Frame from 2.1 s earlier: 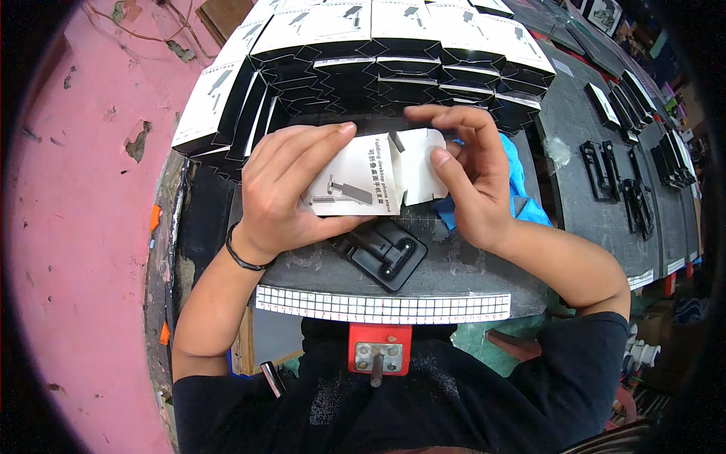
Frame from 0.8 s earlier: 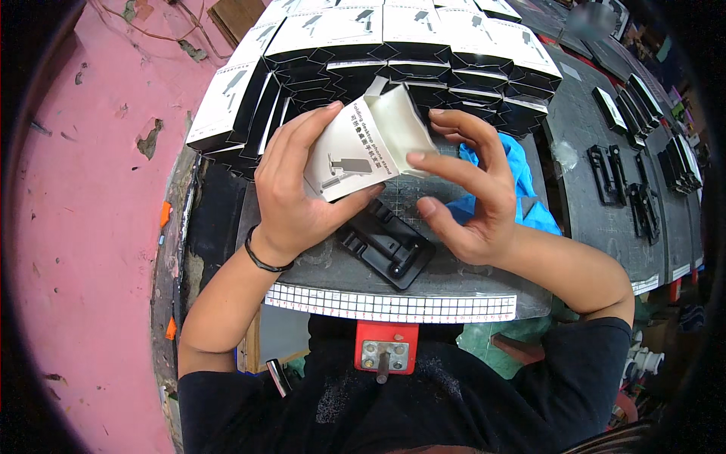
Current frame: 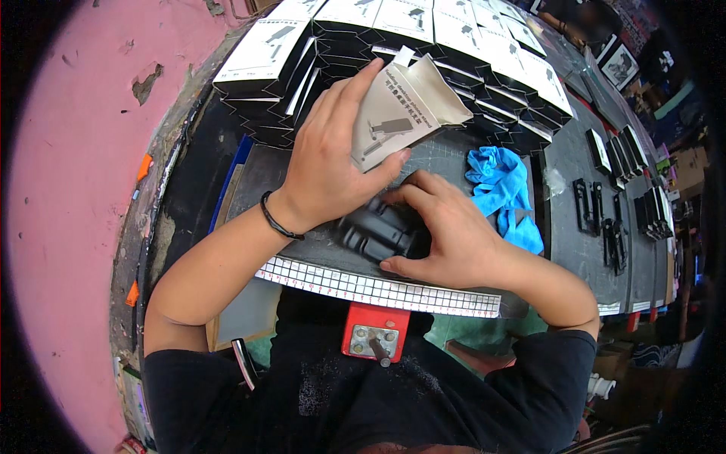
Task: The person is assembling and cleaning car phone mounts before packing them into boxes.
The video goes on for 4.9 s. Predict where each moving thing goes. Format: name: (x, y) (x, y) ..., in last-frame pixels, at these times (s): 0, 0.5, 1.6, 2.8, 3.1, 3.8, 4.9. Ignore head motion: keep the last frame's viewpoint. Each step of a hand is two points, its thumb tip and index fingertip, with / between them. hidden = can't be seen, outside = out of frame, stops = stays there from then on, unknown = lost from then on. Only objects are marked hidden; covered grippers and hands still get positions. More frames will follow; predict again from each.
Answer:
white phone stand box: (399, 113) (404, 118) (414, 154) (416, 154) (416, 152) (411, 168) (408, 173)
black folding phone stand: (380, 230) (441, 220) (507, 111) (452, 133) hidden hidden hidden
left hand: (396, 154)/(379, 62) (408, 163)/(384, 72) (407, 181)/(420, 98) (404, 181)/(424, 101) (399, 181)/(426, 98) (401, 195)/(424, 105) (404, 193)/(431, 113)
right hand: (392, 256)/(401, 198) (439, 284)/(420, 215) (500, 124)/(489, 112) (443, 166)/(447, 122) (445, 182)/(445, 129) (439, 198)/(438, 151) (421, 201)/(424, 150)

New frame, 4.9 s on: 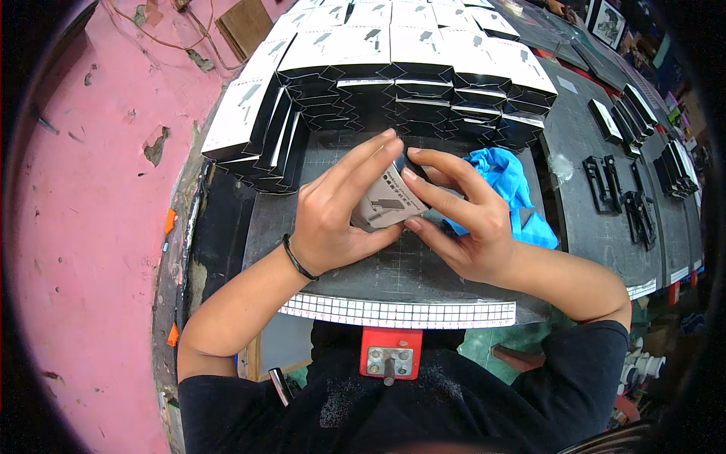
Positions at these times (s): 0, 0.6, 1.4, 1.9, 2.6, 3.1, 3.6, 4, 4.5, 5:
white phone stand box: (389, 199) (407, 180) (358, 179) (339, 173) (320, 162) (321, 154) stops
left hand: (398, 216)/(396, 136) (411, 246)/(403, 142) (371, 255)/(336, 146) (273, 243)/(237, 194) (301, 270)/(249, 187) (298, 280)/(245, 188) (287, 259)/(234, 186) (263, 234)/(231, 187) (244, 228)/(228, 191) (240, 231)/(225, 195)
right hand: (412, 222)/(397, 175) (433, 175)/(447, 119) (388, 219)/(369, 168) (371, 218)/(352, 186) (344, 202)/(338, 181) (339, 199)/(344, 180) (420, 221)/(438, 191) (645, 122)/(646, 120) (608, 127)/(607, 120) (608, 167)/(613, 153)

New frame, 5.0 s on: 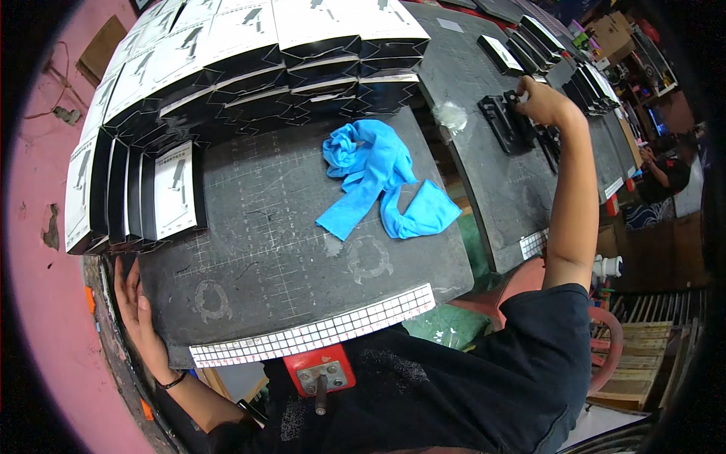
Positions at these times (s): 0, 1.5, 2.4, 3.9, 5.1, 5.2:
black folding phone stand with logo: (518, 116) (260, 289) (255, 320) (250, 289) (239, 298) (234, 301)
left hand: (140, 294)/(119, 258) (234, 330)/(243, 240) (291, 377)/(254, 252) (271, 322)/(219, 264) (255, 324)/(211, 259) (253, 326)/(210, 258)
right hand: (513, 103)/(518, 88) (295, 293)/(262, 250) (276, 290)/(228, 226) (294, 316)/(241, 266) (296, 310)/(251, 260) (290, 310)/(250, 258)

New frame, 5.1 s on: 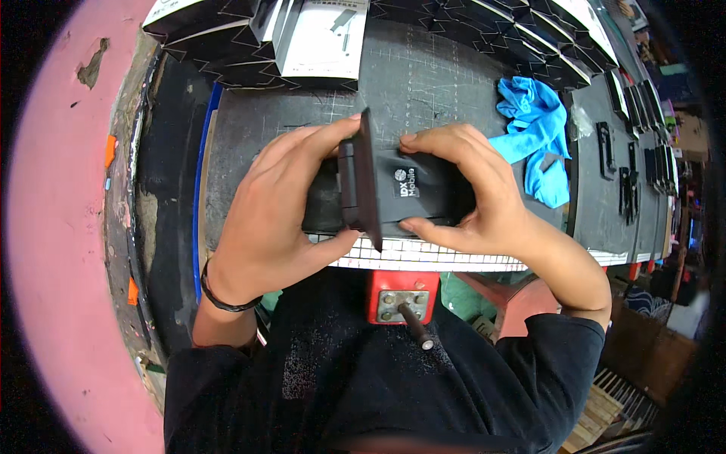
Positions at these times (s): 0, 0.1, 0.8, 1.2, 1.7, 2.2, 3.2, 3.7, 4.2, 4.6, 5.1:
black folding phone stand with logo: (369, 184) (359, 186) (356, 199) (360, 197) (355, 194) (357, 193) (388, 200) (394, 200) (403, 200) (409, 201) (412, 202)
left hand: (352, 224)/(348, 125) (353, 225)/(346, 124) (370, 234)/(359, 152) (365, 230)/(358, 147) (367, 232)/(358, 148) (369, 233)/(356, 145) (369, 234)/(359, 148) (363, 232)/(364, 151) (371, 231)/(364, 148) (369, 235)/(362, 133) (370, 236)/(360, 139)
right hand: (413, 221)/(403, 146) (408, 220)/(406, 143) (424, 232)/(387, 173) (419, 222)/(400, 159) (419, 223)/(399, 162) (416, 181)/(401, 163) (432, 192)/(401, 156) (433, 201)/(407, 165) (432, 204)/(420, 179) (433, 209)/(425, 186) (435, 211)/(429, 191)

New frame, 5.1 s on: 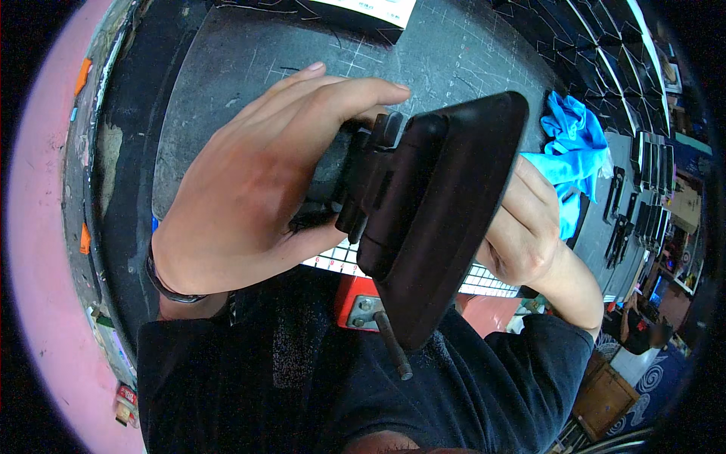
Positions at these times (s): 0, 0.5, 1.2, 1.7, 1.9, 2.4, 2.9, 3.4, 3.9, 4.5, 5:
black folding phone stand with logo: (425, 207) (428, 207) (403, 207) (390, 212) (387, 214) (374, 207) (365, 205) (361, 195) (349, 183) (359, 183) (367, 197)
blue cleaning cloth: (576, 148) (576, 148) (576, 148) (576, 148) (576, 148) (576, 148) (576, 148) (576, 148) (576, 148) (576, 148) (558, 169)
small clear plastic film: hidden hidden hidden hidden hidden (434, 206) (428, 216) (438, 235) (603, 154) hidden hidden
left hand: (363, 236)/(383, 111) (362, 237)/(379, 121) (363, 231)/(383, 126) (358, 231)/(376, 116) (353, 228)/(376, 110) (347, 229)/(376, 118) (356, 229)/(370, 126) (354, 225)/(381, 119) (339, 227)/(364, 110) (355, 222)/(381, 118) (357, 216)/(388, 107)
right hand: (445, 220)/(448, 198) (447, 225)/(450, 200) (443, 229)/(450, 201) (455, 229)/(443, 198) (456, 233)/(445, 202) (460, 237)/(448, 213) (446, 236)/(457, 229) (466, 262)/(463, 248) (613, 158)/(615, 160) (615, 157)/(628, 150) (555, 161)/(563, 138)

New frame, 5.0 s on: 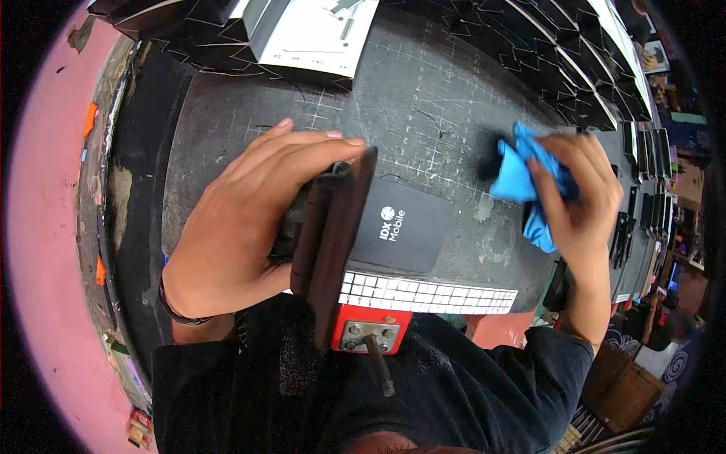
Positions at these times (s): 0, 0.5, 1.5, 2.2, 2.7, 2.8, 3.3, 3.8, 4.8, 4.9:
black folding phone stand with logo: (343, 233) (321, 240) (353, 247) (355, 252) (363, 249) (352, 249) (354, 248) (340, 236) (358, 235) (352, 233)
blue cleaning cloth: (533, 182) (404, 228) (496, 165) (456, 221) (472, 216) (471, 213) (423, 235) (431, 238) (436, 232) (429, 243)
left hand: (338, 250)/(352, 149) (333, 256)/(340, 147) (334, 262)/(344, 147) (329, 259)/(346, 148) (333, 264)/(346, 163) (328, 261)/(345, 165) (342, 259)/(342, 140) (337, 260)/(339, 159) (340, 266)/(344, 161) (334, 264)/(342, 161)
right hand: (533, 173)/(538, 148) (426, 252)/(406, 217) (508, 116)/(500, 79) (450, 240)/(451, 213) (413, 276)/(391, 277) (414, 272)/(395, 264) (416, 237)/(423, 224) (418, 240)/(396, 226) (430, 256)/(416, 252) (427, 247)/(412, 241)

